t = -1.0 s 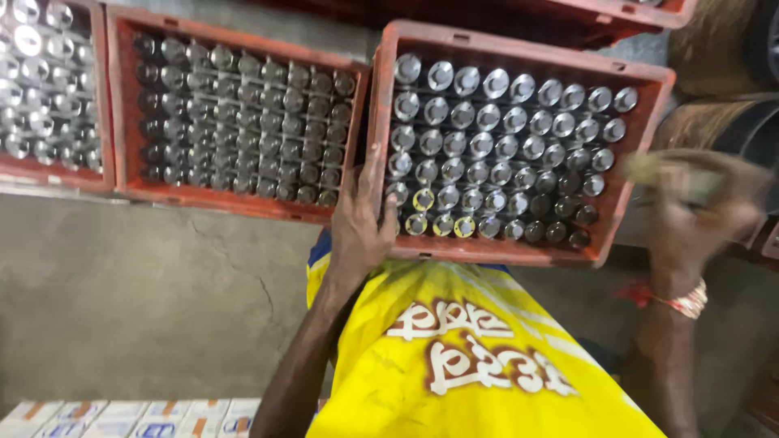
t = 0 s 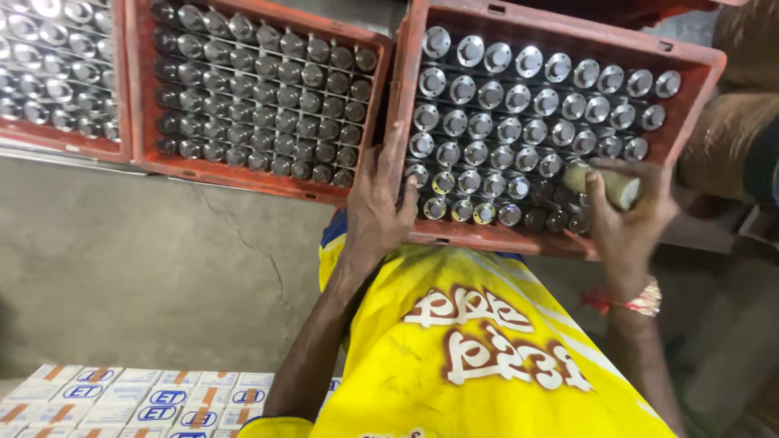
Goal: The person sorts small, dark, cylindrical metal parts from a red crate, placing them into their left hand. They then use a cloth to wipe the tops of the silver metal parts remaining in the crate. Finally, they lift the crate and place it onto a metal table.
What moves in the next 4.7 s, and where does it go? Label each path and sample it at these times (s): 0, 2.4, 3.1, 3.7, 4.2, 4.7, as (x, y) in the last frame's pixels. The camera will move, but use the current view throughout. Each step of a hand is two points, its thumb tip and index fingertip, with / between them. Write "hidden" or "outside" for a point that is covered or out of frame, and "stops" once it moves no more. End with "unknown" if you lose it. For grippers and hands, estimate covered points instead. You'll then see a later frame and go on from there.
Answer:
pale green cylindrical tool: (602, 185) (534, 186) (521, 186) (641, 205) (688, 221) (699, 222)
right hand: (606, 178)/(629, 171) (447, 179)/(459, 156) (524, 189)/(544, 168) (600, 198)/(629, 178) (657, 209)/(685, 202) (680, 215)/(698, 213)

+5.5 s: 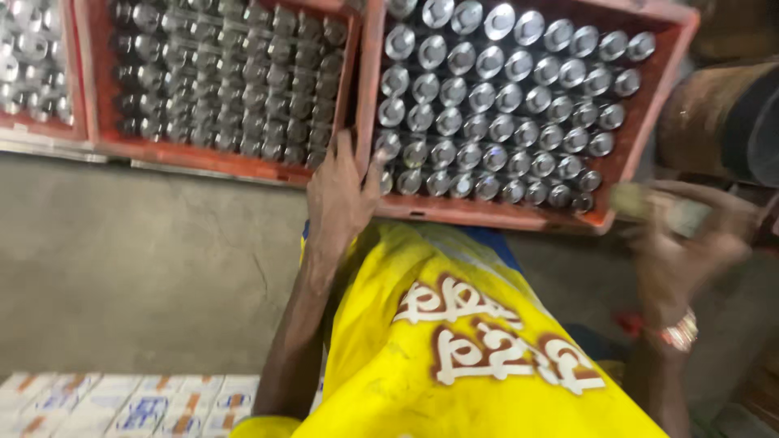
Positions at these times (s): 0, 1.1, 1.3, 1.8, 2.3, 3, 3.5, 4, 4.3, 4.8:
pale green cylindrical tool: (661, 209) (586, 208) (535, 210) (578, 216) (490, 183) (467, 188) (603, 214) (690, 168) outside hidden
left hand: (383, 156)/(351, 134) (391, 155)/(361, 136) (392, 154)/(362, 135) (402, 149)/(373, 131) (400, 142)/(386, 122) (364, 136)/(374, 118) (360, 136)/(358, 128) (345, 126)/(332, 131) (328, 124)/(316, 138) (366, 107)/(342, 104)
right hand: (655, 203)/(681, 193) (575, 206)/(604, 195) (543, 206)/(577, 186) (520, 193)/(545, 174) (485, 192)/(505, 163) (419, 181)/(429, 164) (585, 201)/(601, 192) (718, 142)/(739, 151) outside (703, 109)/(706, 115)

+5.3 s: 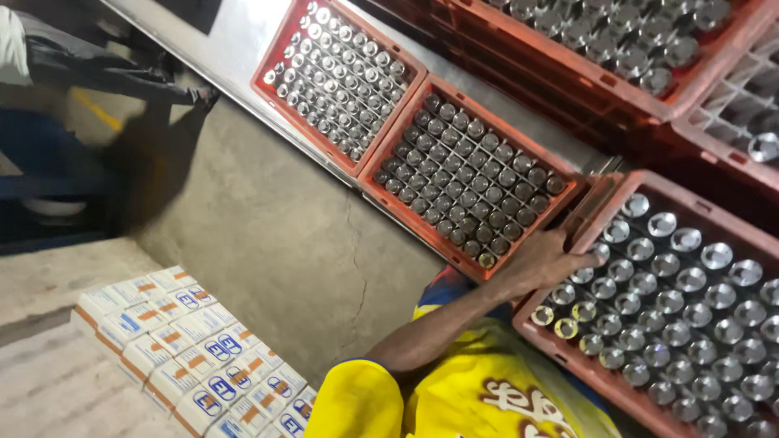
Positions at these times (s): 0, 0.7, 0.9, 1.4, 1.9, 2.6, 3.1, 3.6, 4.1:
red crate of silver metal parts: (669, 316) (598, 294) (501, 241) (283, 54) (306, 63) (323, 76) (319, 65) stops
red crate of dark metal parts: (469, 180) (469, 180) (469, 180) (469, 180) (469, 180) (469, 180) (469, 180) (466, 177) (443, 225)
left hand: (607, 264)/(574, 252) (530, 239)/(511, 226) (431, 179)/(424, 179) outside/(257, 17) (268, 13)/(276, 28) (278, 18)/(277, 39) (270, 17)/(259, 23) (388, 218)/(391, 203) (398, 216)/(399, 184)
right hand: (720, 350)/(719, 353) (657, 300)/(648, 300) (603, 265)/(593, 265) (353, 71)/(356, 87) (370, 99)/(376, 102) (391, 97)/(399, 100) (424, 170)/(436, 178) (459, 216)/(453, 215) (441, 258)/(432, 255)

